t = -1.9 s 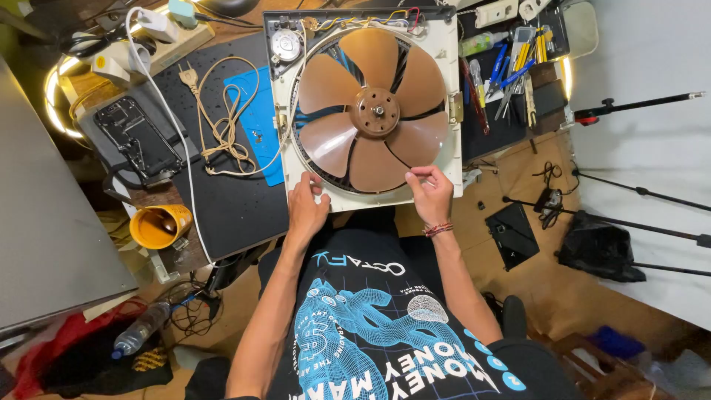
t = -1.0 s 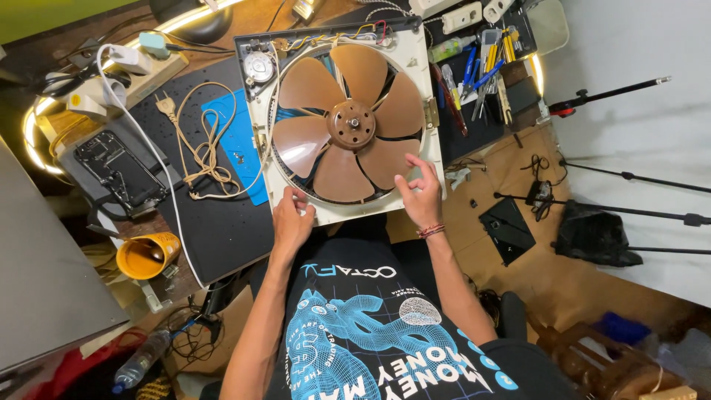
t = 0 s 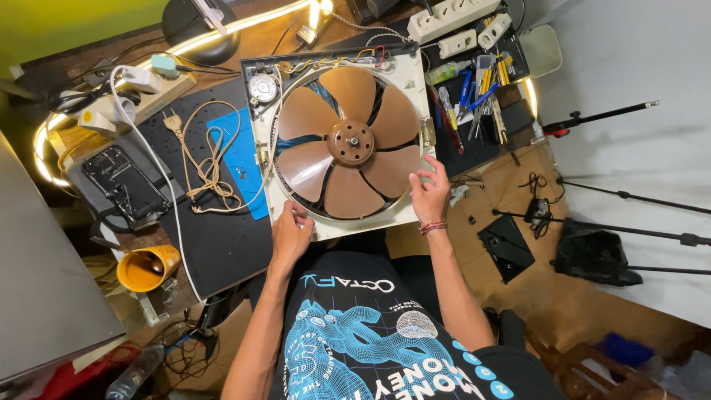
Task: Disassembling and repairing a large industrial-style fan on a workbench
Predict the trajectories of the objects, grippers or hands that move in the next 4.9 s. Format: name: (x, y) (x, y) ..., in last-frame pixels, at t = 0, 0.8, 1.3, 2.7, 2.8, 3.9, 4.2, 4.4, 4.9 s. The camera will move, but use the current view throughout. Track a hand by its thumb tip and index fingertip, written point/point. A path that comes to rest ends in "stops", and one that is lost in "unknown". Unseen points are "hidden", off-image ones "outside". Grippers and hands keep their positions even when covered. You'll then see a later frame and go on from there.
black cordless screwdriver: hidden outside outside outside outside outside outside outside (456, 70)
left hand: (308, 222)/(303, 215) (306, 216)/(302, 215) (311, 220)/(307, 217) (251, 175)/(253, 171) (250, 172)/(251, 167) (359, 142)/(361, 140) (380, 135)/(382, 133) (394, 130)/(396, 129) (400, 127)/(400, 125)
right hand: (412, 177)/(426, 155) (410, 179)/(421, 162) (414, 173)/(423, 159) (415, 178)/(429, 163) (417, 175)/(431, 162) (423, 1)/(423, 14) outside outside (472, 63)/(461, 46)

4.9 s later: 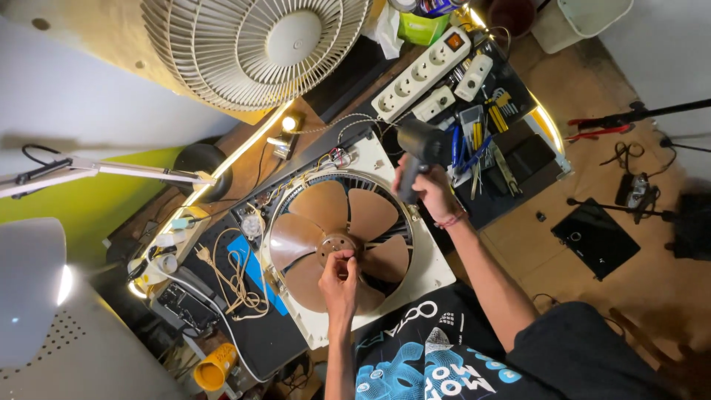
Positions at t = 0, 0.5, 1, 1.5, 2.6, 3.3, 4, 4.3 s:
black cordless screwdriver: (420, 153) (415, 172) (398, 164) (378, 147) (403, 172) (429, 217) (451, 273) (451, 277)
left hand: (353, 259)/(353, 256) (345, 269)/(337, 257) (347, 276)/(336, 257) (346, 280)/(336, 259) (349, 278)/(335, 256) (345, 306)/(337, 280) (348, 304)/(341, 277) (348, 303)/(342, 278)
right hand: (411, 182)/(397, 163) (422, 182)/(398, 188) (405, 174)/(386, 185) (381, 155)/(366, 174) (404, 181)/(391, 199) (425, 251)/(409, 252) (450, 304)/(447, 316) (452, 313)/(452, 326)

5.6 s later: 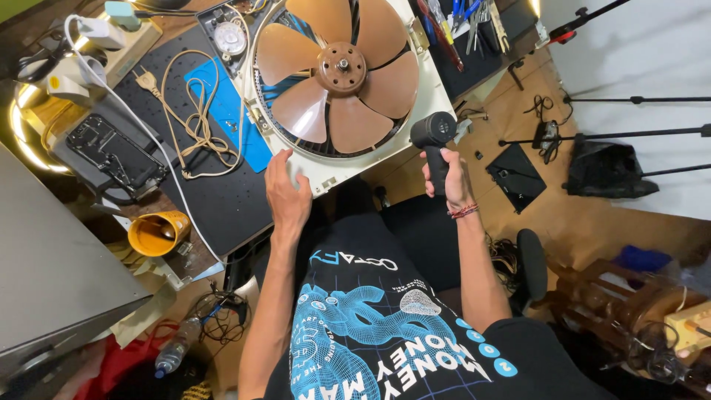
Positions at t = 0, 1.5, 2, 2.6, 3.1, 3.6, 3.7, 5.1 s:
black cordless screwdriver: (434, 143) (344, 186) (349, 185) (343, 187) (349, 186) (322, 194) (322, 193) (320, 189)
left hand: (297, 179)/(292, 151) (275, 202)/(279, 170) (277, 201)/(279, 171) (278, 198)/(276, 173) (272, 199)/(275, 174) (271, 203)/(274, 177) (271, 203)/(274, 177) (268, 198)/(272, 173)
right hand: (443, 149)/(421, 155) (352, 189)/(348, 203) (358, 190)/(349, 201) (351, 192)/(341, 201) (366, 192)/(340, 201) (331, 198)/(324, 209) (331, 198)/(323, 209) (328, 193)/(327, 207)

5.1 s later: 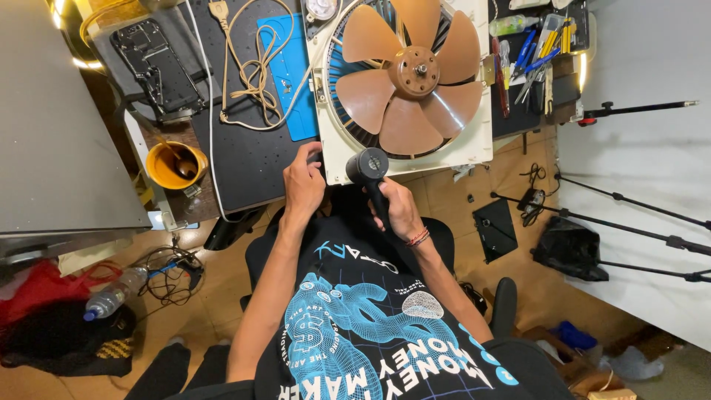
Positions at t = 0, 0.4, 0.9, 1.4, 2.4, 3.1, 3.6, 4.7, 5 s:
black cordless screwdriver: (370, 177) (365, 169) (352, 143) (349, 115) (341, 80) (360, 81) (362, 79) (372, 82) (369, 84)
left hand: (308, 168)/(321, 145) (306, 165)/(318, 143) (301, 159)/(314, 137) (298, 147)/(310, 127) (296, 129)/(302, 112) (318, 96)/(315, 88) (322, 92)/(317, 83) (327, 100)/(321, 87) (322, 91)/(326, 92)
right hand: (378, 183)/(368, 196) (373, 176)/(359, 186) (360, 153)/(342, 159) (357, 126)/(333, 130) (351, 89)/(328, 103) (372, 89)/(344, 101) (374, 86)/(349, 101) (385, 90)/(361, 104) (381, 93)/(357, 107)

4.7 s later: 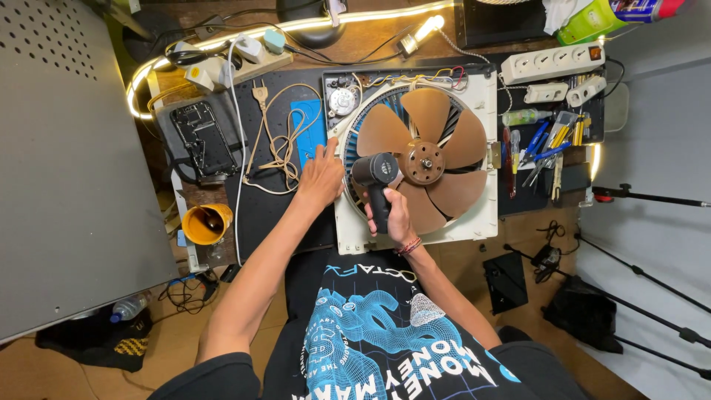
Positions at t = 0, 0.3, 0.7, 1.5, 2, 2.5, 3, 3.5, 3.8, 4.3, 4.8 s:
black cordless screwdriver: (375, 180) (372, 182) (370, 173) (372, 66) (391, 66) (464, 176) (453, 190) (460, 195) (458, 196) (454, 197) (452, 199)
left hand: (337, 183)/(333, 172) (334, 173)/(337, 175) (325, 199)/(320, 192) (330, 136)/(334, 110) (342, 131)/(348, 106) (396, 167)/(413, 157) (389, 180)/(408, 166) (394, 186)/(413, 172) stops
right hand: (385, 190)/(364, 196) (381, 192)/(360, 199) (378, 182)/(357, 190) (380, 73)/(362, 94) (403, 74)/(384, 95) (478, 189)/(446, 189) (465, 205)/(435, 201) (471, 212)/(443, 206) (468, 214)/(442, 206) (461, 213)/(437, 211) (458, 215)/(436, 215)

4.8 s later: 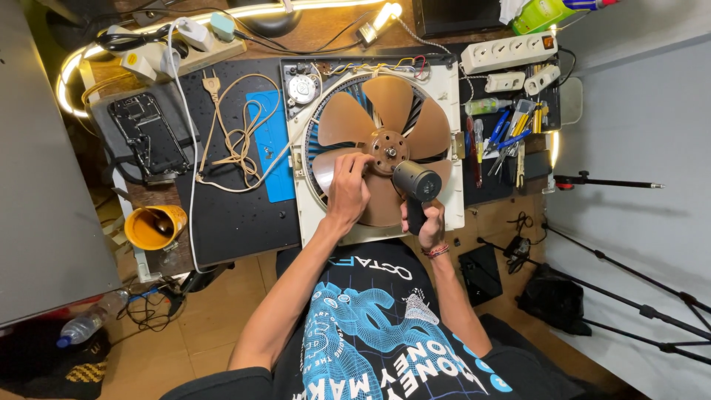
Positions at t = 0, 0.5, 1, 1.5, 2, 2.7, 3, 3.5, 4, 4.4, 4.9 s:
black cordless screwdriver: (417, 187) (422, 193) (368, 214) (372, 200) (375, 197) (375, 195) (381, 200) (429, 197) (540, 150) (576, 136) (574, 122)
left hand: (353, 177)/(372, 162) (346, 174)/(364, 158) (317, 185)/(337, 164) (316, 188)/(334, 170) (316, 191)/(333, 172) (315, 190)/(334, 171) (316, 191)/(334, 173) (400, 212)/(409, 194) (513, 153)/(522, 140) (524, 113)/(542, 83) (506, 103)/(513, 66)
right hand: (423, 203)/(401, 204) (428, 208)/(404, 206) (379, 228)/(379, 210) (384, 213)/(385, 197) (389, 202)/(385, 190) (390, 200)/(386, 189) (394, 206)/(390, 198) (413, 219)/(406, 219) (517, 166)/(520, 154) (555, 151)/(558, 145) (561, 138)/(563, 132)

